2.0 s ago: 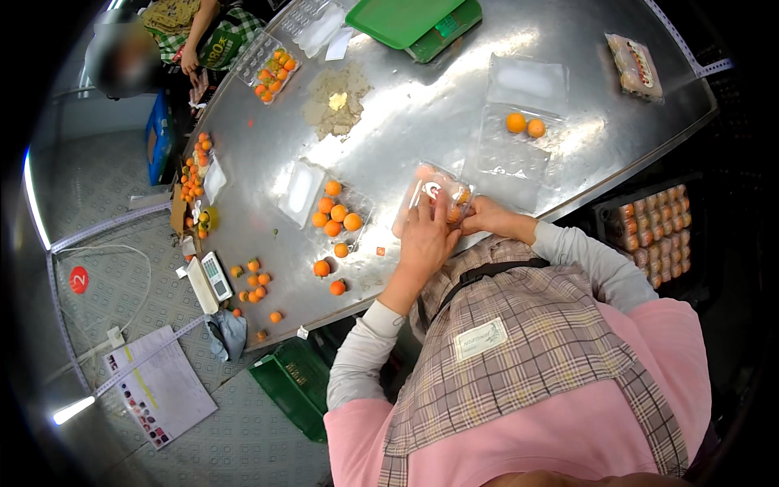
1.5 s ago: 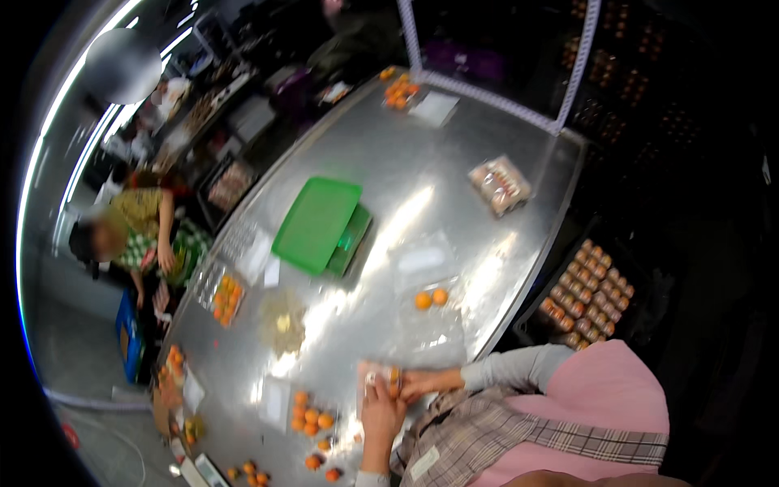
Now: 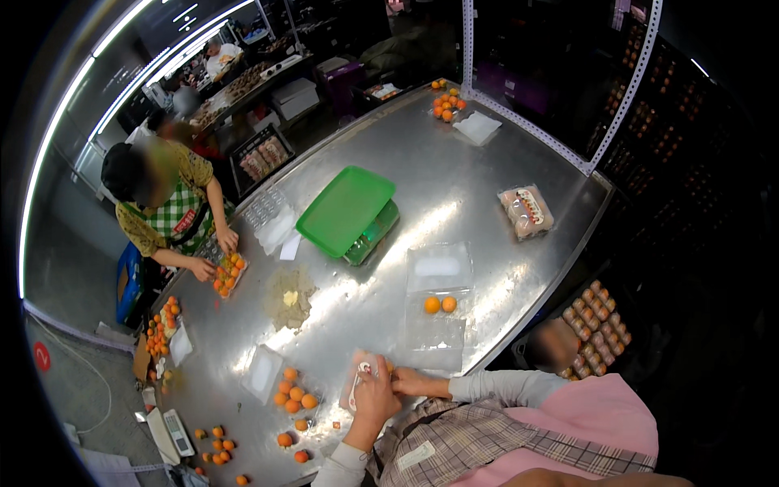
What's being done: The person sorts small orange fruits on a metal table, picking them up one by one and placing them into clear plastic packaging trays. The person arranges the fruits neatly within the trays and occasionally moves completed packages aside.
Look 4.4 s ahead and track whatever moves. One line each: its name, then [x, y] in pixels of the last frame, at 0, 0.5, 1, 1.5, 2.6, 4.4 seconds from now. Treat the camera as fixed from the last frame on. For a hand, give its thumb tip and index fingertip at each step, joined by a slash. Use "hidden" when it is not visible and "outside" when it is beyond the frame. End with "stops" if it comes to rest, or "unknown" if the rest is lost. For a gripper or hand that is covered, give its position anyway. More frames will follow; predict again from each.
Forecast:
clear plastic clamshell of oranges: [369, 382] [391, 386] [379, 383] [393, 373] [384, 372] [384, 372]
thin white foam sheet: hidden [367, 379] [345, 371] [359, 336] stops
small deep-orange fruit: hidden [400, 361] [380, 353] [380, 357] [373, 375] [468, 311]
left hand: [393, 394]/[376, 355] [328, 380]/[308, 354] [328, 407]/[327, 405] [359, 376]/[349, 374] [385, 383]/[363, 369] [385, 401]/[371, 387]
right hand: [384, 389]/[384, 388] [419, 386]/[413, 382] [377, 354]/[370, 328] [402, 342]/[396, 324] [382, 371]/[373, 367] [468, 314]/[468, 299]

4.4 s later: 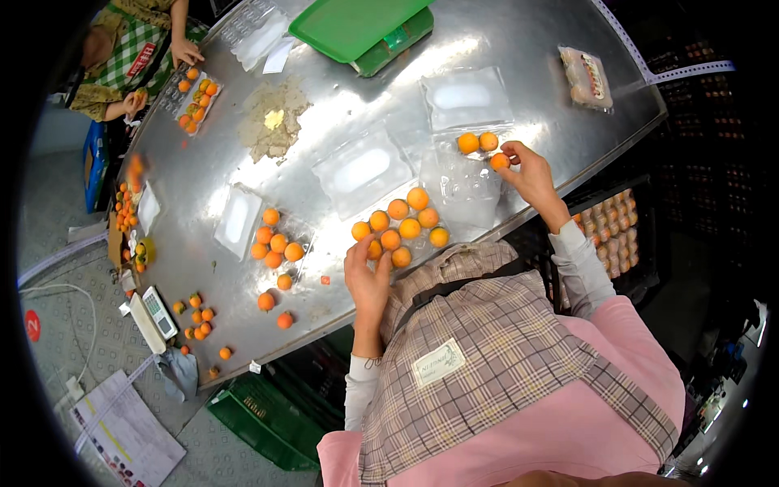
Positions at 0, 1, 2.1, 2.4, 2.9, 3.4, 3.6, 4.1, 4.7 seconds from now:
small deep-orange fruit: [500, 162] [492, 160] [449, 206] [436, 220] [438, 221] [499, 155] stops
small yellow-orange fruit: [417, 197] [417, 197] [417, 197] [417, 197] [417, 197] [417, 197] [417, 197] [416, 197] [402, 211]
left hand: [387, 256]/[372, 238] [384, 261]/[367, 242] [441, 222]/[432, 197] [433, 223]/[433, 200] [426, 227]/[433, 202] [395, 235]/[388, 215] [386, 236]/[376, 213] [398, 220]/[392, 198] [410, 218]/[399, 197]
right hand: [501, 165]/[502, 148] [494, 171]/[495, 147] [460, 219]/[452, 191] [447, 232]/[435, 205] [447, 234]/[435, 207] [499, 161]/[504, 145] [497, 163]/[502, 145] [432, 202]/[417, 186] [432, 188]/[422, 195]

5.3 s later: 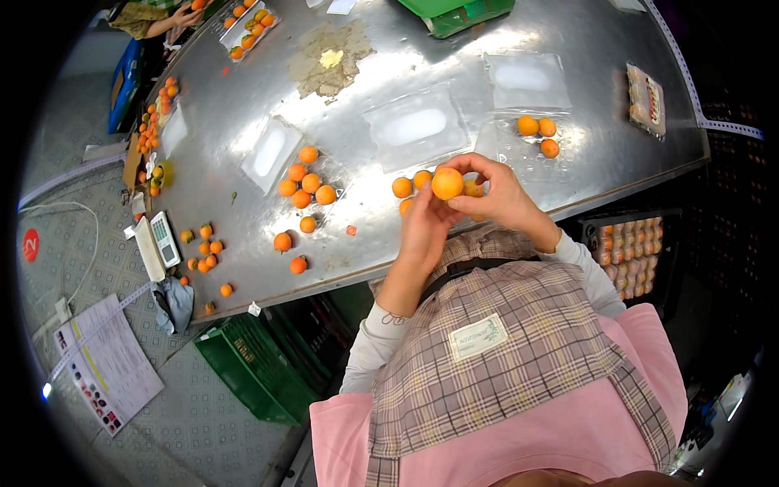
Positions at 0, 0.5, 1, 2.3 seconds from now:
small yellow-orange fruit: [447, 184] [435, 190] [459, 199] [566, 128]
left hand: [427, 182]/[447, 174] [423, 193]/[433, 176] [451, 207]/[440, 179] [422, 204]/[414, 185]
right hand: [453, 202]/[448, 171] [448, 197]/[442, 181] [466, 216]/[454, 183] [566, 139]/[569, 120]

